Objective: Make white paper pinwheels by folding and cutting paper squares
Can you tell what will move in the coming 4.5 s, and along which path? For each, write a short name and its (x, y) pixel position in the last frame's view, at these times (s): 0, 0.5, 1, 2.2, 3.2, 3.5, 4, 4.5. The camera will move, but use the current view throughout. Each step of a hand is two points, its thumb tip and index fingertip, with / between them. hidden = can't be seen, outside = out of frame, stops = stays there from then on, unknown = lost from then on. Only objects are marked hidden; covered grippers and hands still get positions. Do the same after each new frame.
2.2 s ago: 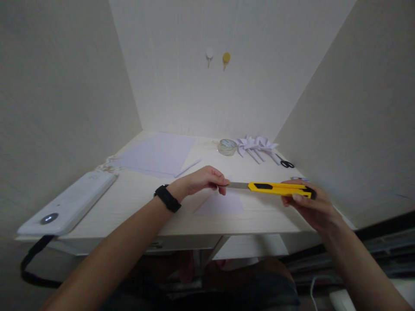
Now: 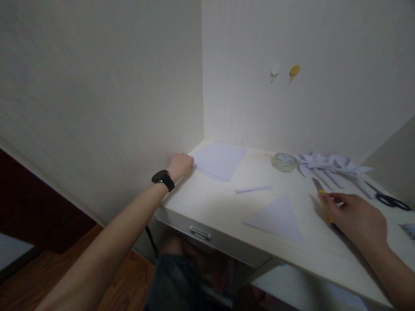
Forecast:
folded white paper square: (278, 219) (278, 219) (278, 219) (289, 223) (290, 225) (282, 215) (270, 198) (267, 193)
small pin: hidden hidden (285, 169) (283, 181) (289, 182) (295, 186) hidden hidden
left hand: (189, 164)/(189, 167) (194, 162)/(195, 166) (287, 169)/(285, 167) (273, 226)/(274, 221) (262, 223)/(263, 228) (267, 207)/(261, 207) (266, 196)/(256, 192) (262, 189)/(251, 185)
right hand: (323, 194)/(324, 200) (325, 197)/(327, 199) (289, 171)/(284, 171) (287, 181)/(287, 181) (292, 180)/(292, 181) (307, 177)/(302, 178) (296, 174)/(294, 177) (289, 175)/(288, 178)

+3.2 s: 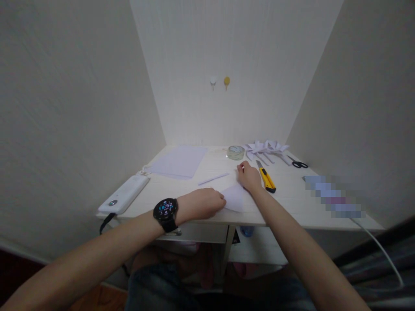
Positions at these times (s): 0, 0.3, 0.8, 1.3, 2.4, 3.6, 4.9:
folded white paper square: (232, 198) (226, 192) (217, 182) (217, 180) (219, 177) (223, 180) (227, 192)
left hand: (217, 205)/(219, 209) (219, 190)/(215, 192) (217, 182)/(211, 181) (214, 178)/(207, 177) (214, 179)/(215, 170) (210, 160)/(202, 154) (229, 182)/(231, 180)
right hand: (239, 166)/(240, 167) (248, 162)/(247, 163) (238, 160)/(239, 163) (232, 162)/(234, 165) (229, 165)/(231, 168) (240, 160)/(240, 162) (238, 162)/(239, 164)

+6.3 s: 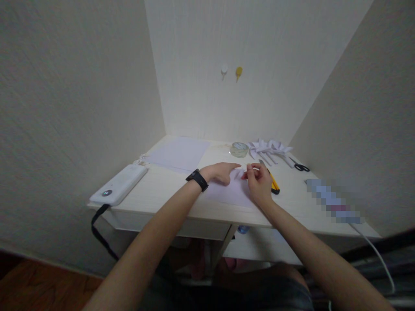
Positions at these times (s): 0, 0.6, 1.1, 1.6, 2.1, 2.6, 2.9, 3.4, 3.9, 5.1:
folded white paper square: (233, 188) (233, 186) (232, 188) (227, 188) (227, 187) (226, 188) (227, 192) (225, 193) stops
small pin: (244, 170) (246, 173) (243, 175) (235, 175) (232, 172) (230, 175) (234, 174) (233, 177) stops
left hand: (226, 180)/(242, 167) (227, 173)/(235, 173) (227, 176)/(236, 176) (228, 179)/(234, 170) (228, 167)/(231, 173) (225, 168)/(223, 167) (232, 177)/(229, 178) (232, 182)/(230, 179) stops
right hand: (248, 167)/(248, 168) (250, 166)/(250, 170) (246, 171)/(247, 174) (239, 176)/(237, 176) (237, 178)/(232, 175) (236, 177)/(232, 175) (239, 175)/(236, 174) (237, 179)/(232, 179) stops

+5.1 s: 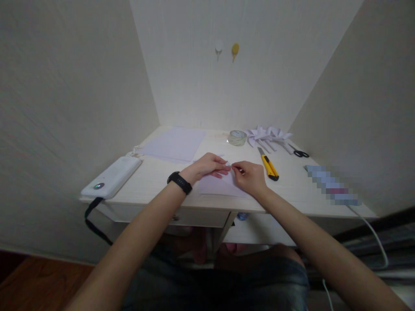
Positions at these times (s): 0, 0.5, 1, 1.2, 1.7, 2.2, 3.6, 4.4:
right hand: (235, 168)/(231, 168) (235, 168)/(232, 168) (236, 167)/(233, 166) (236, 167)/(234, 167) (235, 167)/(233, 169) (233, 168)/(231, 169) (236, 165)/(233, 162) (228, 171)/(229, 159)

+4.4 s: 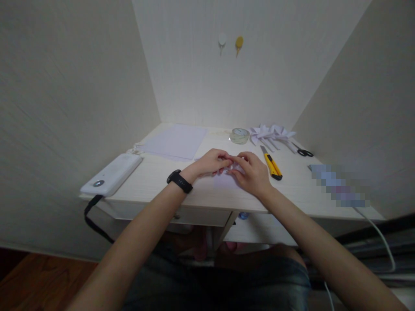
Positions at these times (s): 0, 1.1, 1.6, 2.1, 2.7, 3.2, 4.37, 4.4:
folded white paper square: (225, 177) (231, 175) (233, 179) (232, 178) (230, 175) (227, 178) (229, 175) (229, 175)
left hand: (231, 163)/(232, 166) (224, 152)/(221, 156) (223, 166)/(227, 161) (218, 165)/(229, 161) (227, 158)/(230, 159) (226, 160)/(226, 158) (229, 161)/(234, 162) (229, 161)/(234, 162)
right hand: (230, 170)/(231, 158) (235, 154)/(241, 155) (239, 161)/(245, 157) (238, 164)/(237, 158) (242, 162)/(240, 157) (240, 165)/(238, 162) (239, 160)/(237, 157) (238, 161)/(237, 157)

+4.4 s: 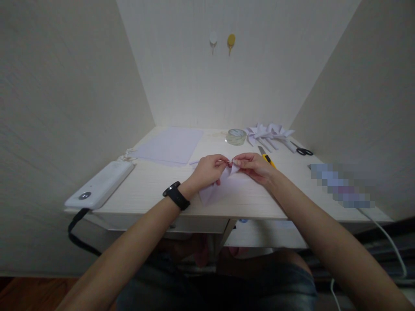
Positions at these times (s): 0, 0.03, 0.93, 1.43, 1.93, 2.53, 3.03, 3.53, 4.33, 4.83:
left hand: (225, 165)/(230, 165) (225, 165)/(230, 165) (224, 160)/(225, 160) (224, 162)/(223, 154) (225, 161)/(224, 154) (225, 162)/(225, 155) (225, 163)/(226, 155) (224, 165)/(224, 156) stops

